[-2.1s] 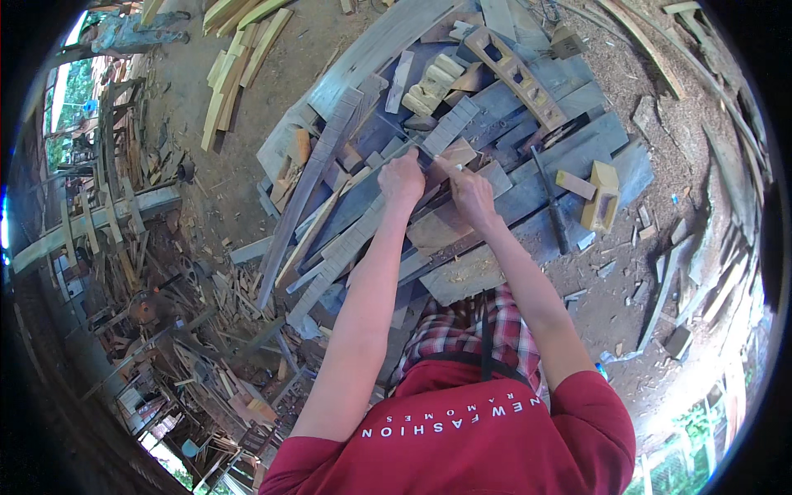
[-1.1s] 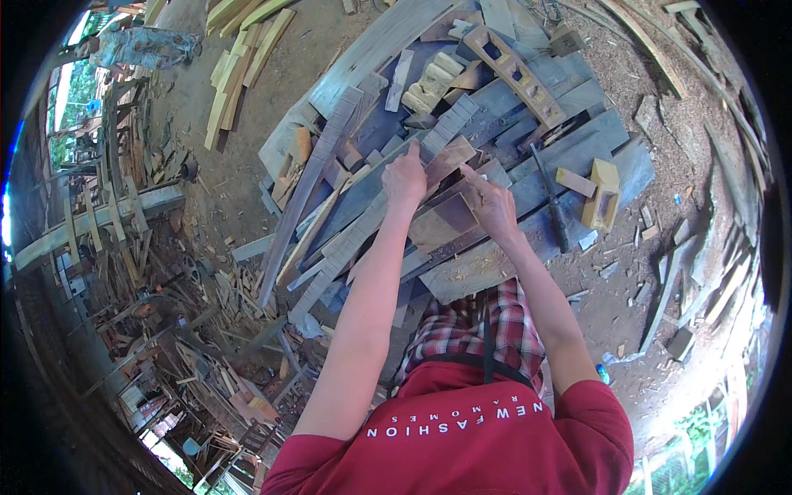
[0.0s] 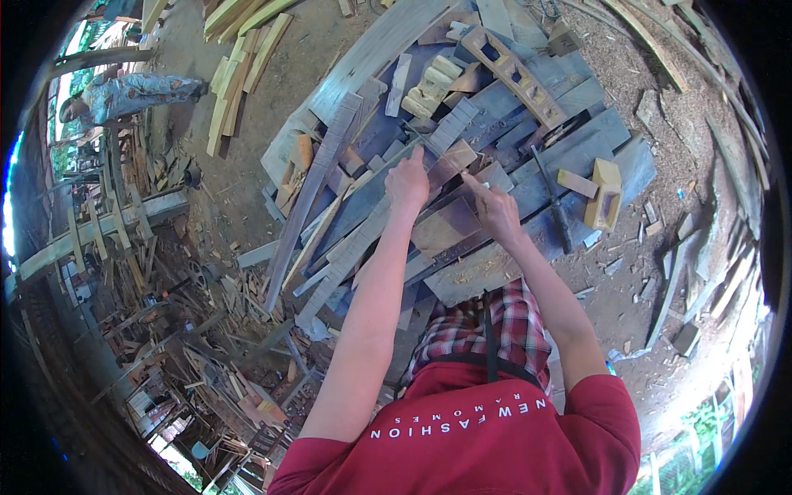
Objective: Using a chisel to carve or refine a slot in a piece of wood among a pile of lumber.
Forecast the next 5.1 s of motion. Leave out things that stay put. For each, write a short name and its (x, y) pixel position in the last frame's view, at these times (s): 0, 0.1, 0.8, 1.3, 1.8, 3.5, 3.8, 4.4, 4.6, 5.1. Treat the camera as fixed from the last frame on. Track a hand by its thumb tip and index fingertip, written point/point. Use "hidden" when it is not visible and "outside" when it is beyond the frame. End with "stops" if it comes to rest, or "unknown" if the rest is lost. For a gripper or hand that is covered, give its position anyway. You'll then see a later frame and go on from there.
hand saw with blue blade and wrapped handle: (460, 172) (460, 168) (453, 161) (446, 155) (452, 163) (454, 168) (450, 159) (446, 156) (449, 155) (459, 168)
left hand: (414, 170)/(416, 151) (414, 167)/(418, 148) (420, 167)/(419, 146) (428, 169)/(422, 153) (428, 171)/(420, 153) (423, 166)/(420, 154) (427, 168)/(423, 154) stops
right hand: (480, 195)/(463, 173) (483, 194)/(466, 172) (478, 192)/(461, 166) (471, 183)/(450, 156) (477, 190)/(456, 166) (474, 189)/(459, 168) (472, 185)/(454, 161) (472, 182)/(452, 158) (470, 180)/(452, 157) (479, 192)/(464, 169)

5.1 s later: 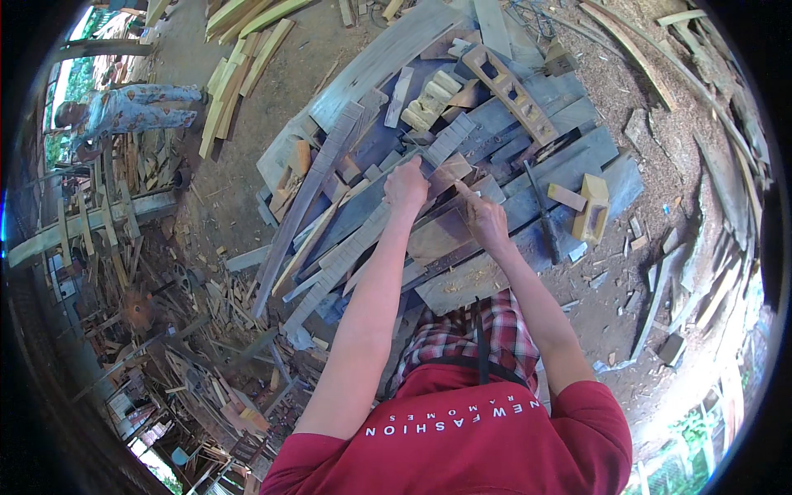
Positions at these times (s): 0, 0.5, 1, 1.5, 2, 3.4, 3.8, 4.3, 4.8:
hand saw with blue blade and wrapped handle: (453, 181) (446, 175) (438, 164) (437, 159) (443, 172) (440, 174) (447, 181) (465, 178) (455, 169)
right hand: (472, 204)/(458, 181) (467, 200)/(453, 177) (464, 191)/(446, 168) (458, 184)/(441, 160) (463, 198)/(449, 176) (467, 203)/(450, 180) (470, 208)/(453, 184) (482, 208)/(471, 181) (475, 193)/(459, 171)

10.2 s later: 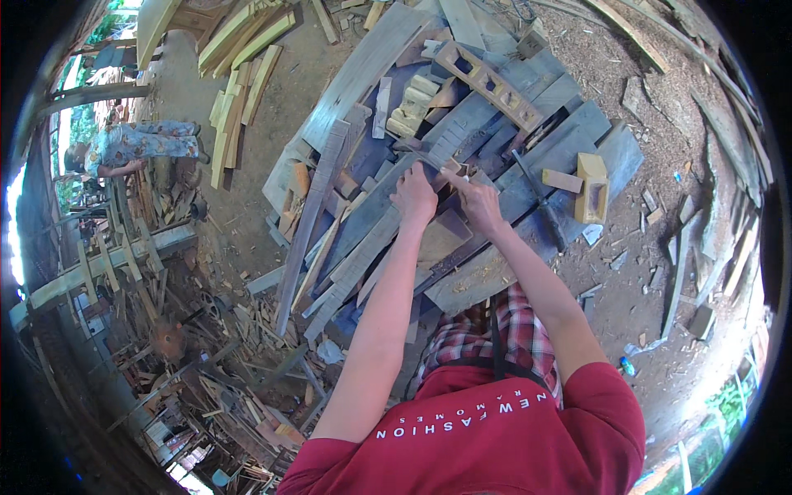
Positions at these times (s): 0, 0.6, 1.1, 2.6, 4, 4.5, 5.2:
hand saw with blue blade and wrapped handle: (438, 168) (453, 183) (461, 176) (459, 182) (445, 164) (442, 159) (461, 184)
right hand: (464, 193)/(444, 171) (477, 205)/(460, 185) (483, 201)/(467, 180) (481, 205)/(466, 184) (469, 187)/(453, 166) (463, 183)/(449, 162) (484, 209)/(467, 188)

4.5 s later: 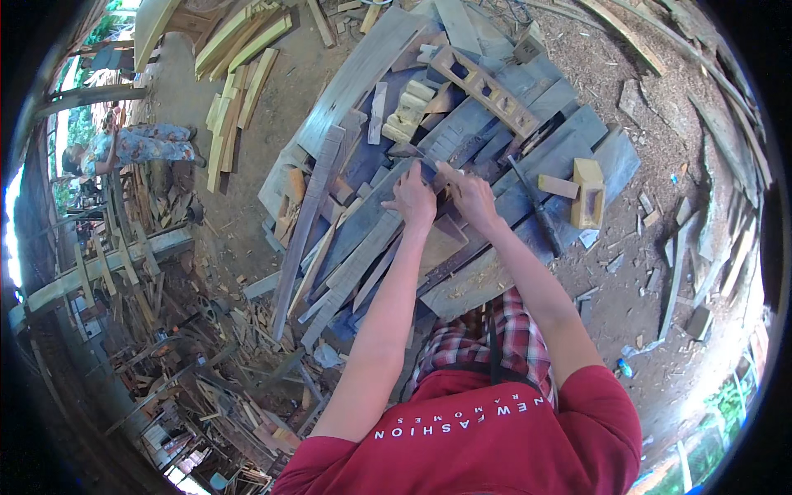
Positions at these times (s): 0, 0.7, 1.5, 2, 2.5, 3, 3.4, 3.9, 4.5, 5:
hand saw with blue blade and wrapped handle: (434, 165) (453, 189) (446, 181) (454, 189) (450, 191) (445, 180) (458, 196) (465, 199) (492, 200) (480, 189)
long curved grey plank with saw cuts: (379, 235) (372, 239) (375, 241) (376, 235) (374, 237) (378, 236) (377, 238) (377, 236) (376, 236) (366, 252)
left hand: (426, 190)/(413, 165) (420, 193)/(407, 167) (420, 192)/(408, 167) (418, 191)/(405, 167) (415, 191)/(401, 167) (418, 190)/(405, 165) (418, 190)/(404, 166) (420, 189)/(406, 165) (424, 187)/(408, 160) (407, 237)/(397, 206)
right hand: (456, 189)/(442, 168) (477, 214)/(460, 193) (469, 204)/(453, 183) (473, 213)/(458, 192) (470, 215)/(455, 194) (465, 205)/(450, 183) (473, 217)/(459, 195) (482, 222)/(467, 202) (499, 221)/(496, 199) (497, 209)/(499, 182)

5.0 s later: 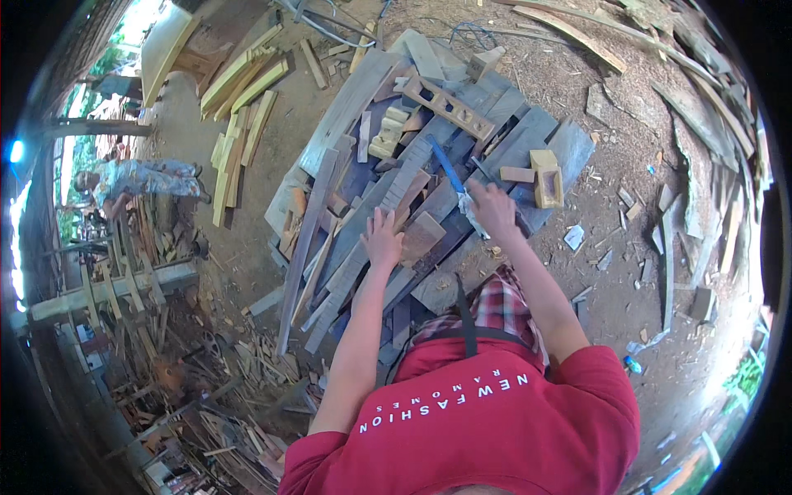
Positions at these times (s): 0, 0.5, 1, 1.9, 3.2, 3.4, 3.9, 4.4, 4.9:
long dark chisel: (510, 204) (496, 214) (444, 260) (345, 316) (358, 257) (356, 264) (350, 313) (365, 331) (380, 360)
wooden block with a row of square slots: (449, 108) (449, 108) (449, 108) (454, 91) (416, 238) stops
left hand: (400, 236)/(390, 209) (428, 265)/(420, 239) (437, 264)/(432, 245) (360, 306)/(359, 311) (362, 269)/(349, 254) (361, 275)/(345, 260) (362, 321)/(348, 310) (380, 331)/(371, 329) (393, 357)/(385, 357)
right hand: (475, 204)/(474, 181) (492, 222)/(497, 193) (458, 220)/(448, 207) (473, 119)/(484, 102) (450, 225)/(428, 214) (448, 223)/(427, 210) (441, 228)/(429, 213) (449, 224)/(440, 201) (377, 240)/(375, 238)

